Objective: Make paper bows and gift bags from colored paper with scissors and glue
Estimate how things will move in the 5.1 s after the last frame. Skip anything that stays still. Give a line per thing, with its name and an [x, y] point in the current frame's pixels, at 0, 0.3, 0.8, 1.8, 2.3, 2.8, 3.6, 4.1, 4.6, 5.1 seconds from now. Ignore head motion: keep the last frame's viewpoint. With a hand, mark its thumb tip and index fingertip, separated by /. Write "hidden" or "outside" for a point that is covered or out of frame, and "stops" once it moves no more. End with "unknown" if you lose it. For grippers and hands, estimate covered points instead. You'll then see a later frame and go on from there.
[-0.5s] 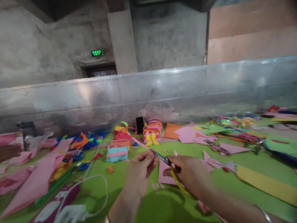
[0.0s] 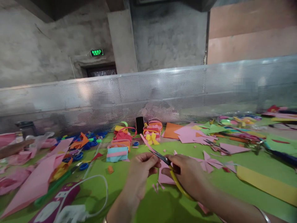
narrow pink paper strip: [149, 147] [149, 146] [150, 146] [152, 149] [153, 150] [155, 151] [158, 154] stops
left hand: [161, 157]/[160, 159] [162, 157]/[161, 159] [163, 157]/[161, 158] [159, 153]/[157, 157] [159, 154]/[157, 158] [161, 156]/[159, 160] [165, 156]/[163, 162] [166, 159]/[164, 164] stops
right hand: [164, 167]/[167, 167] [172, 166]/[167, 168] [173, 169]/[171, 175] [171, 167]/[170, 174] [172, 170]/[170, 177] [171, 170]/[169, 178] [171, 170]/[169, 178] [170, 170]/[166, 177] [170, 172]/[166, 177] [167, 169]/[166, 175]

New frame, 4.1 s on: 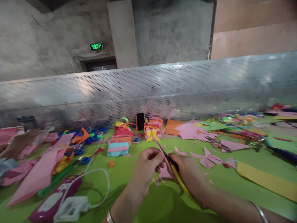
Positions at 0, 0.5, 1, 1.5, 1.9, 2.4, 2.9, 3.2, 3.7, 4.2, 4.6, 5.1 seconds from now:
yellow-handled scissors: [172, 165] [172, 165] [174, 164] [178, 155] [179, 150] [183, 149] [195, 138] [219, 123] [175, 154] [180, 152] stops
narrow pink paper strip: [160, 150] [159, 149] [160, 149] [152, 148] [164, 157] [169, 165] [160, 160] [159, 154] [166, 163] [156, 165] [158, 164] [151, 154]
left hand: [166, 154]/[164, 159] [168, 156]/[164, 160] [168, 156]/[164, 160] [156, 148]/[156, 155] [168, 163]/[167, 166] [169, 170]/[172, 176] [162, 159]/[165, 160] [160, 156]/[159, 154] [169, 163]/[167, 164] [153, 163]/[156, 158] [153, 163]/[157, 158] [151, 158]/[155, 153]
right hand: [170, 165]/[166, 171] [170, 167]/[166, 172] [167, 164]/[166, 170] [169, 155]/[166, 152] [167, 150]/[167, 145] [170, 154]/[171, 145] [186, 136]/[185, 133] [221, 126]/[216, 125] [166, 158]/[165, 151] [169, 155]/[170, 149] [168, 155]/[170, 149] [170, 153]/[170, 147]

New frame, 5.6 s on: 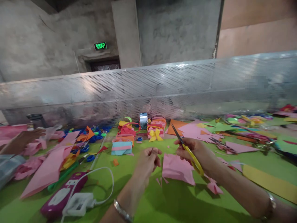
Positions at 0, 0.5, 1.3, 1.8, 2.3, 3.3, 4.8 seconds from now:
yellow-handled scissors: [187, 149] [187, 151] [189, 148] [186, 153] [183, 161] [189, 148] [183, 157]
narrow pink paper strip: [153, 151] [168, 160] [150, 148] [169, 156] [167, 153] [165, 149] [174, 162]
left hand: [158, 148]/[161, 155] [173, 164]/[174, 166] [155, 149]/[156, 147] [173, 157]/[176, 155] [167, 151]/[168, 153] [171, 162]/[172, 158] [182, 170]/[178, 175]
right hand: [174, 152]/[176, 145] [173, 152]/[174, 145] [176, 152]/[176, 143] [173, 158]/[172, 148] [175, 170]/[175, 170] [175, 149]/[175, 140] [172, 159]/[167, 149]

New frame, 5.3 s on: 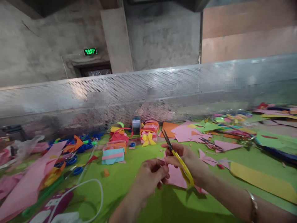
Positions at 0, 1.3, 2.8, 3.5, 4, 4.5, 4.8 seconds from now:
yellow-handled scissors: [176, 155] [178, 154] [175, 161] [173, 161] [171, 163] stops
narrow pink paper strip: [165, 161] [156, 161] [157, 159] [147, 153] [146, 152] [148, 153] [148, 153]
left hand: [169, 167]/[167, 170] [160, 157]/[157, 162] [157, 153]/[159, 160] [145, 151]/[148, 151] [143, 150]/[146, 150] [145, 150]/[149, 150] [145, 150]/[149, 150]
right hand: [165, 160]/[162, 148] [166, 154]/[164, 143] [163, 162]/[162, 156] [164, 166]/[167, 166] [165, 169]/[163, 163] [163, 171]/[164, 164] [163, 172]/[167, 168]

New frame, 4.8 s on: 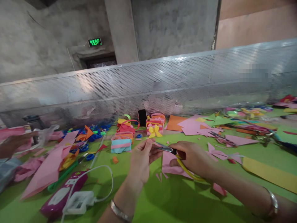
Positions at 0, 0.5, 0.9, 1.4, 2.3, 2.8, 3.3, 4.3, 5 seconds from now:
left hand: [151, 141]/[156, 141] [154, 138]/[157, 141] [155, 138]/[156, 140] [154, 139]/[157, 141] [153, 141]/[156, 141] [153, 140]/[157, 141] [154, 141]/[158, 141] [159, 146]/[159, 147] [164, 149]/[164, 150]
right hand: [170, 161]/[174, 158] [173, 162]/[171, 152] [172, 158]/[173, 156] [171, 159]/[173, 155] [171, 156]/[179, 157] [171, 157]/[178, 157] [172, 156]/[176, 156] [172, 156]/[177, 156] [174, 155]/[176, 158]

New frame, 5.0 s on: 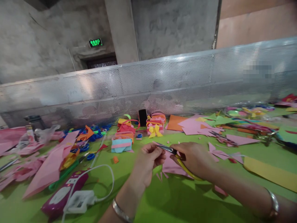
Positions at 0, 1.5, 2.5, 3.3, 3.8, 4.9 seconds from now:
yellow-handled scissors: [177, 155] [176, 157] [176, 157] [180, 150] [180, 150] [183, 147]
narrow pink paper strip: [158, 146] [160, 148] [160, 149] [162, 149] [164, 149] [165, 150]
left hand: [164, 149]/[164, 149] [167, 151]/[165, 152] [167, 154]/[168, 155] [169, 153]/[166, 154] [169, 151]/[165, 152] [163, 147]/[160, 144]
right hand: [175, 154]/[176, 157] [178, 155]/[176, 158] [178, 155]/[174, 157] [176, 148]/[178, 154] [170, 158]/[167, 148] [175, 153]/[171, 143]

